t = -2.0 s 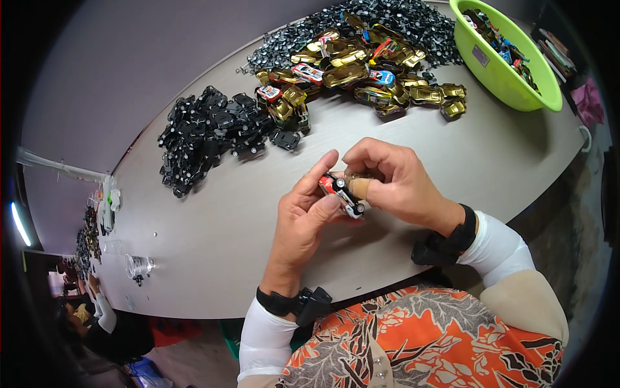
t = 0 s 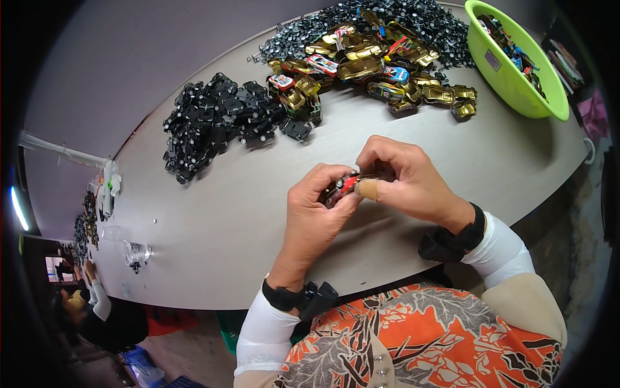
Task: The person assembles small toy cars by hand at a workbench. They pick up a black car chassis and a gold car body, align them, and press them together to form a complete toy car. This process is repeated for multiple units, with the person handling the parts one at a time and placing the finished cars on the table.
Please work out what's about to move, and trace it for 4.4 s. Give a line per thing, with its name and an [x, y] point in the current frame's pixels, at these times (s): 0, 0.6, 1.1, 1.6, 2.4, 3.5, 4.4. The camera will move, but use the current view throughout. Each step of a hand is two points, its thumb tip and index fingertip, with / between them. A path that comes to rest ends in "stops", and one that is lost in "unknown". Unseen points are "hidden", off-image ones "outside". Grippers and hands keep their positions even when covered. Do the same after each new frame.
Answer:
red and white toy car: [341, 189] [346, 185] [345, 187] [352, 196] [339, 210] [259, 325] hidden
small metal hand tool: [370, 175] [372, 174] [368, 182] [369, 190] [356, 196] hidden [362, 131]
black car chassis: [295, 129] [295, 129] [295, 129] [295, 129] [295, 129] [295, 129] [305, 155]
left hand: [356, 193]/[352, 177] [358, 194]/[351, 170] [358, 195]/[356, 180] [360, 196]/[363, 196] [335, 194]/[348, 197] [258, 331]/[253, 324] [309, 164]/[305, 152]
right hand: [363, 189]/[368, 179] [368, 184]/[363, 175] [373, 185]/[373, 188] [371, 192]/[372, 191] [358, 198]/[355, 197] [316, 108]/[324, 94] [362, 134]/[359, 127]

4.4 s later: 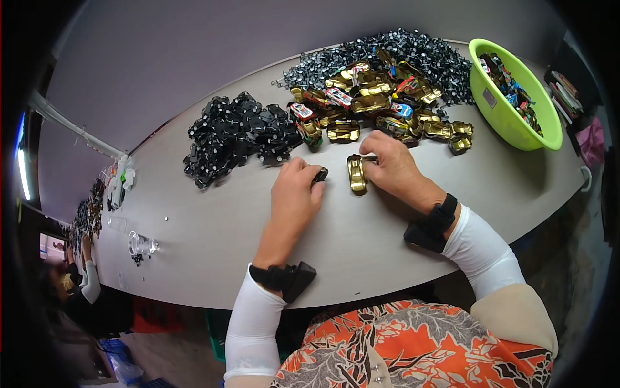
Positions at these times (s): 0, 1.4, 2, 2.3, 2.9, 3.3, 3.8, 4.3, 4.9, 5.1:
small metal hand tool: [369, 158] hidden hidden hidden hidden hidden [368, 166] [362, 177] [349, 193] [351, 195]
black car chassis: [318, 175] [324, 202] [345, 216] [353, 214] [337, 204] [340, 182] [321, 187] [325, 189] stops
gold car body with yellow and red paint: [356, 175] [335, 197] [339, 199] [353, 188] [345, 184] [357, 168] [352, 168] [346, 173] [334, 190] [335, 190]
left hand: [320, 183]/[317, 173] [325, 183]/[332, 177] [349, 187]/[355, 199] [353, 196]/[362, 191] [334, 195]/[335, 180] [345, 202]/[336, 168] [318, 190]/[326, 175] [324, 193]/[330, 176] [342, 204]/[340, 177] [343, 200]/[341, 173]
right hand: [368, 161]/[367, 154] [343, 191]/[343, 185] [349, 197]/[341, 188] [359, 192]/[354, 178] [352, 187]/[347, 172] [364, 158]/[357, 155] [354, 177]/[354, 152] [349, 189]/[350, 166] [345, 202]/[335, 187] [346, 206]/[336, 189]

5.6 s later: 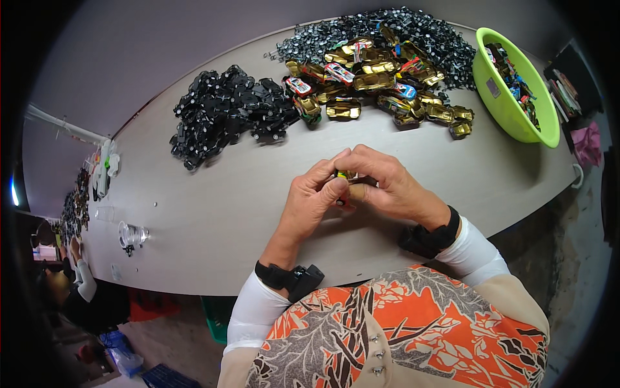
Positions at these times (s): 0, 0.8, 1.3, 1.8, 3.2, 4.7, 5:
small metal hand tool: [355, 174] [357, 165] [361, 180] [358, 184] [362, 187] [354, 158] [356, 158]
gold car body with grey and yellow paint: hidden hidden hidden hidden hidden [333, 185] [327, 161]
left hand: [344, 178]/[348, 154] [346, 199]/[346, 175] [343, 187]/[348, 185] [347, 191]/[350, 191] [353, 200]/[354, 194] [325, 187]/[322, 175] [317, 173]/[314, 168]
right hand: [353, 188]/[338, 171] [361, 173]/[363, 171] [364, 184]/[363, 183] [355, 188]/[349, 182] [359, 196]/[358, 194] [355, 165]/[350, 155] [353, 163]/[354, 159]

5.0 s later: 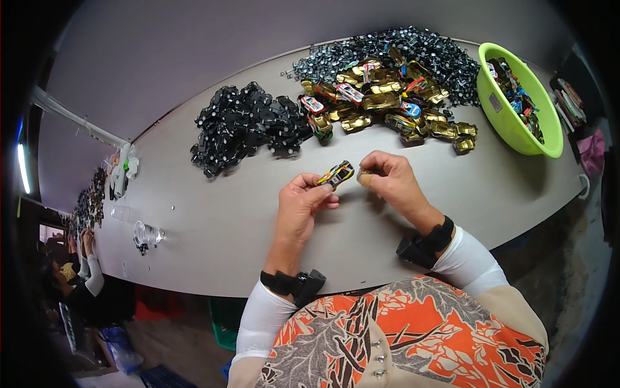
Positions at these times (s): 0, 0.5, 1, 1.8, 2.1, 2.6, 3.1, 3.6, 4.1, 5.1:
small metal hand tool: [363, 172] [365, 156] [363, 166] hidden hidden hidden hidden hidden hidden hidden
gold car body with grey and yellow paint: [336, 175] [366, 177] [371, 169] [366, 172] [356, 165] [377, 159] [384, 154] [366, 163] [327, 190] [335, 197]
black car chassis: hidden hidden hidden [317, 171] [334, 179] [367, 171] [359, 183] [338, 195] [292, 214] [326, 203]
left hand: [327, 185]/[324, 180] [359, 197]/[356, 187] [312, 181]/[313, 165] [318, 178]/[313, 159] [330, 175]/[335, 166] [370, 189]/[368, 157] [365, 179]/[363, 155] [339, 194]/[337, 168] [288, 214]/[285, 191] [330, 210]/[325, 181]
right hand: [360, 177]/[361, 173] [363, 166]/[367, 160] [365, 178]/[366, 166] [370, 178]/[367, 162] [363, 179]/[363, 163] [379, 164]/[376, 151] [385, 158]/[381, 137] [368, 164]/[363, 144] [328, 193]/[323, 167] [345, 211]/[337, 190]

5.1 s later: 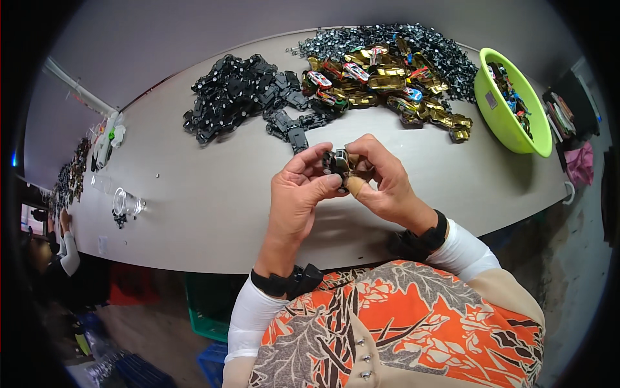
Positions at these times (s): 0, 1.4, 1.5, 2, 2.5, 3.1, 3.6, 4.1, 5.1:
small metal hand tool: hidden hidden hidden [354, 188] [353, 196] [345, 199] [349, 194] [349, 210] [345, 178]
gold car body with grey and yellow paint: [341, 163] [345, 180] [343, 180] [335, 193] [336, 202] [323, 202] [324, 207] [333, 214] [316, 224]
black car chassis: [331, 169] [341, 183] [339, 182] [332, 197] [333, 205] [321, 203] [323, 213] [331, 217] [314, 229]
left hand: [336, 175]/[331, 148] [343, 190]/[348, 167] [342, 192]/[346, 167] [346, 212]/[343, 191] [345, 212]/[344, 207] [324, 201]/[324, 187] [332, 207]/[333, 202] [340, 222]/[342, 220] [323, 220]/[328, 212]
right hand: [350, 179]/[345, 155] [351, 181]/[351, 175] [350, 180]/[352, 173] [357, 191]/[353, 188] [351, 201]/[345, 197] [348, 202]/[340, 197] [354, 196]/[351, 194] [356, 213]/[350, 212] [343, 185]/[334, 178]

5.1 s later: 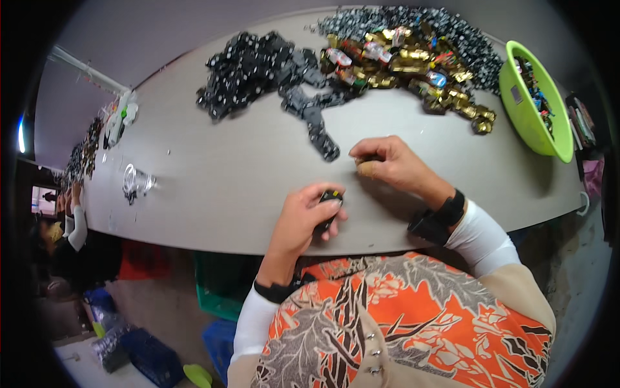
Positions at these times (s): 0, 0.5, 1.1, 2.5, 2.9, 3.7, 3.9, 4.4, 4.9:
gold car body with grey and yellow paint: [329, 206] [245, 283] hidden hidden hidden hidden hidden hidden hidden
black car chassis: [326, 210] [242, 284] hidden hidden hidden hidden hidden hidden hidden
gold car body with grey and yellow paint: hidden hidden [373, 136] [366, 160] [362, 158] [359, 171] [352, 167] [364, 155] [370, 157]
gold car body: hidden hidden hidden hidden [379, 110] [361, 105] stops
left hand: [337, 202]/[342, 194] [245, 286]/[239, 273] [365, 124]/[361, 122] [360, 157]/[356, 136] [356, 158]/[353, 138] [349, 159]/[351, 143] [339, 152]/[341, 142] [315, 139]/[309, 128] [335, 146]/[323, 129]
right hand: [360, 167]/[351, 159] [365, 78]/[362, 71] [385, 125]/[387, 114] [385, 153]/[379, 143] [398, 125]/[402, 112] [370, 164]/[362, 155] [374, 150]/[371, 145] [372, 163]/[371, 147] [374, 165]/[372, 150]

